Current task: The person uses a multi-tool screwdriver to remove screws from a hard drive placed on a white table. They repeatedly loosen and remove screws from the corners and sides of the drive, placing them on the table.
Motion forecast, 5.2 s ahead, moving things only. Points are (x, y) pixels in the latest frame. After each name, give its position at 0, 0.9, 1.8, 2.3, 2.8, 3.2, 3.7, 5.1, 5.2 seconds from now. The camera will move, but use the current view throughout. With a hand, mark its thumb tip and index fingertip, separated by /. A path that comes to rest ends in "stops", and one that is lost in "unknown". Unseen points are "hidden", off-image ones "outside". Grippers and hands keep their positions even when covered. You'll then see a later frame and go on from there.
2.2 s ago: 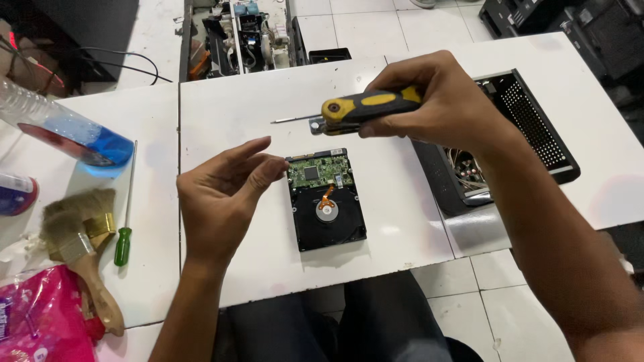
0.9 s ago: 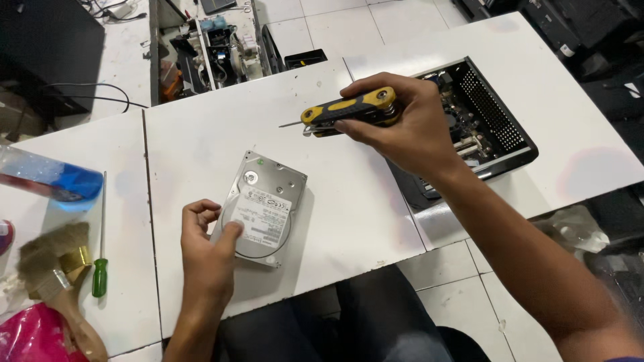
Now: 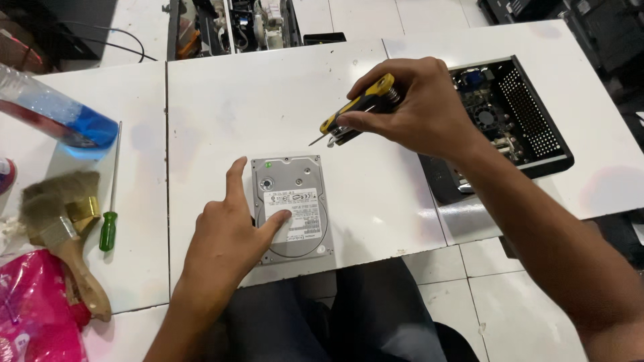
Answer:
yellow and black folding multi-tool screwdriver: (361, 106) (346, 112) (339, 113) (333, 112) (332, 113) (325, 111) (335, 109) (325, 145) (324, 145)
3.5-inch hard drive: (291, 209) (298, 211) (302, 211) (303, 210) (305, 212) (302, 216) stops
left hand: (285, 214)/(241, 160) (309, 151)/(322, 136) (336, 206)/(326, 142) (337, 205)/(325, 145) (317, 167)/(321, 139) (321, 207)/(305, 160) (313, 174)/(300, 132) (269, 132)/(269, 119) (275, 135)/(275, 124)
right hand: (338, 125)/(352, 101) (324, 137)/(334, 111) (324, 135)/(331, 108) (316, 135)/(323, 110) (322, 136)/(313, 118) (306, 105)/(322, 101) (320, 99)/(332, 102) (351, 108)/(326, 140) (354, 110)/(328, 140)

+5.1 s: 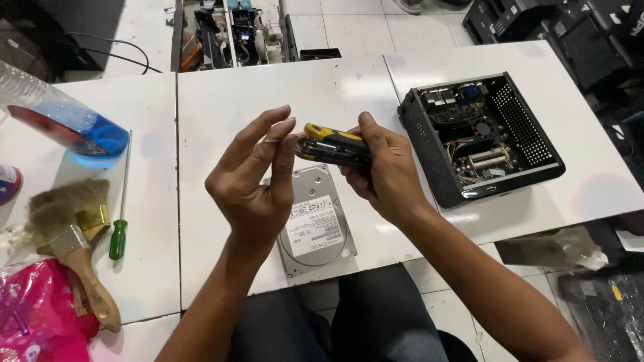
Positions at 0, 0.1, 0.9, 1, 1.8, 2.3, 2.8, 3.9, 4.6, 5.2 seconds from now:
yellow and black folding multi-tool screwdriver: (342, 149) (341, 149) (330, 142) (330, 138) (325, 149) (344, 163) (371, 166) (330, 161) (330, 159) (303, 139)
left hand: (293, 136)/(294, 123) (297, 138)/(300, 128) (309, 151)/(318, 123) (300, 154)/(309, 107) (319, 150)/(305, 125) (341, 179)/(336, 154) (343, 234)/(355, 153) (360, 200)/(346, 150) (347, 189)/(335, 153) (301, 140)/(308, 142)
right hand: (365, 115)/(339, 145) (367, 117)/(341, 145) (366, 117)/(331, 135) (370, 112)/(338, 130) (362, 133)/(329, 147) (366, 109)/(349, 139) (395, 94)/(374, 141) (355, 146)/(352, 119) (344, 166)/(341, 151) (334, 196)/(339, 193)

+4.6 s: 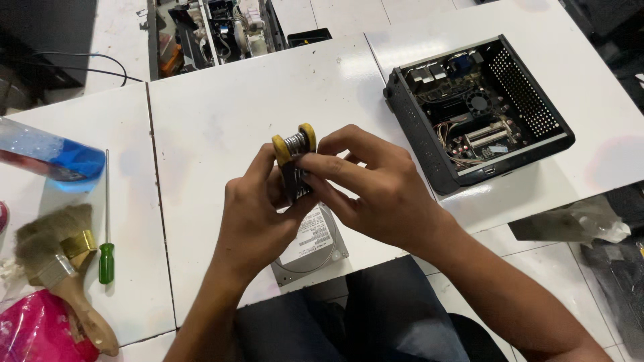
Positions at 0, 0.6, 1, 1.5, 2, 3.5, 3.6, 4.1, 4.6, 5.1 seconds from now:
yellow and black folding multi-tool screwdriver: (296, 167) (263, 149) (234, 144) (245, 143) (257, 145) (347, 165) (345, 164) (334, 163) (330, 155) (322, 168)
left hand: (323, 194)/(304, 157) (264, 148)/(276, 148) (259, 143)/(252, 131) (280, 156)/(268, 133) (298, 168)/(282, 141) (330, 198)/(332, 177) (330, 199)/(332, 179) (326, 195)/(323, 186) (325, 191)/(325, 184) (305, 210)/(326, 180)
right hand: (309, 174)/(302, 160) (302, 209)/(305, 205) (308, 217)/(313, 216) (313, 218)/(311, 213) (318, 219)/(317, 213) (315, 188)/(328, 163) (315, 188)/(325, 163) (294, 173)/(324, 160) (318, 199)/(275, 116) (292, 180)/(324, 156)

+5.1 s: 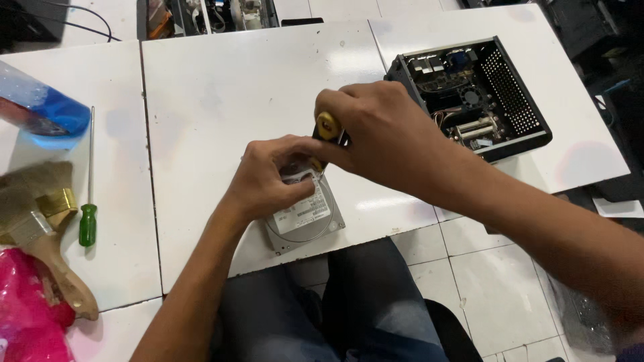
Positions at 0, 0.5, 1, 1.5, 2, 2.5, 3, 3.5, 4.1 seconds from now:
yellow and black folding multi-tool screwdriver: (328, 139) (329, 127) (361, 71) (342, 116) (305, 132) (315, 132) (325, 136) (337, 144) (331, 141)
left hand: (305, 181)/(328, 153) (325, 181)/(323, 149) (312, 158)/(309, 142) (283, 122)/(266, 104) (327, 144)/(313, 118) (332, 149)/(323, 115) (339, 159)/(325, 117) (345, 168)/(334, 133) (338, 167)/(329, 128)
right hand: (299, 147)/(333, 125) (298, 131)/(337, 111) (356, 26)/(371, 65) (346, 78)/(353, 116) (335, 91)/(318, 135) (332, 163)/(328, 142) (330, 168)/(340, 134) (353, 150)/(348, 136) (340, 148)/(335, 134)

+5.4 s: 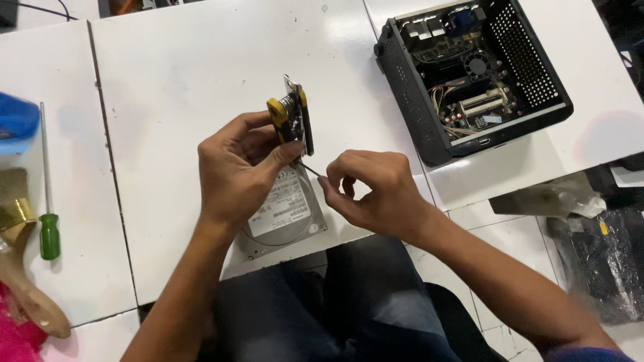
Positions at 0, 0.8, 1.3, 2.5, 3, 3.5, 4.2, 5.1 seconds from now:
yellow and black folding multi-tool screwdriver: (293, 126) (306, 154) (284, 173) (283, 165) (294, 171) (313, 147) (379, 175) (367, 185)
left hand: (304, 148)/(288, 118) (326, 157)/(258, 69) (330, 179)/(311, 154) (292, 165)/(278, 153) (283, 185)/(288, 130) (329, 166)/(296, 108) (327, 175)/(321, 145) (325, 172)/(319, 145)
right hand: (321, 178)/(337, 189) (303, 196)/(326, 238) (332, 116)/(343, 158) (366, 120)/(357, 143) (314, 187)/(294, 117) (303, 195)/(300, 154) (347, 230)/(347, 169) (339, 237)/(334, 179)

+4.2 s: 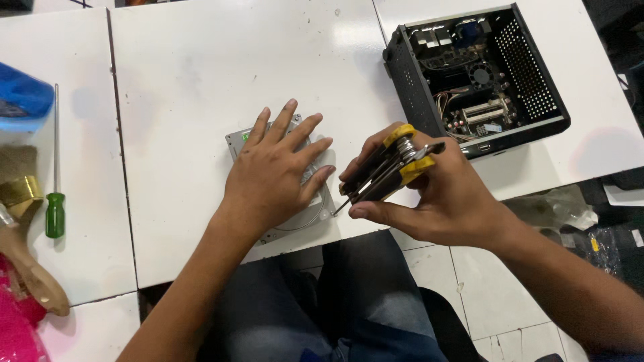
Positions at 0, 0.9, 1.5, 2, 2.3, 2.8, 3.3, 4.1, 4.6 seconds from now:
yellow and black folding multi-tool screwdriver: (387, 169) (374, 177) (375, 172) (363, 181) (370, 196) (367, 181) (372, 149) (356, 176) (337, 166)
left hand: (333, 170)/(329, 142) (332, 168)/(326, 142) (332, 167)/(327, 144) (331, 166)/(326, 143) (331, 163)/(326, 142) (332, 163)/(325, 143) (332, 163)/(324, 147) (332, 203)/(361, 163) (352, 178)/(336, 153)
right hand: (353, 220)/(356, 162) (344, 227)/(343, 170) (343, 223)/(344, 167) (335, 227)/(333, 182) (347, 229)/(330, 212) (317, 226)/(330, 195) (350, 188)/(376, 98) (344, 163)/(339, 132) (313, 192)/(341, 134)

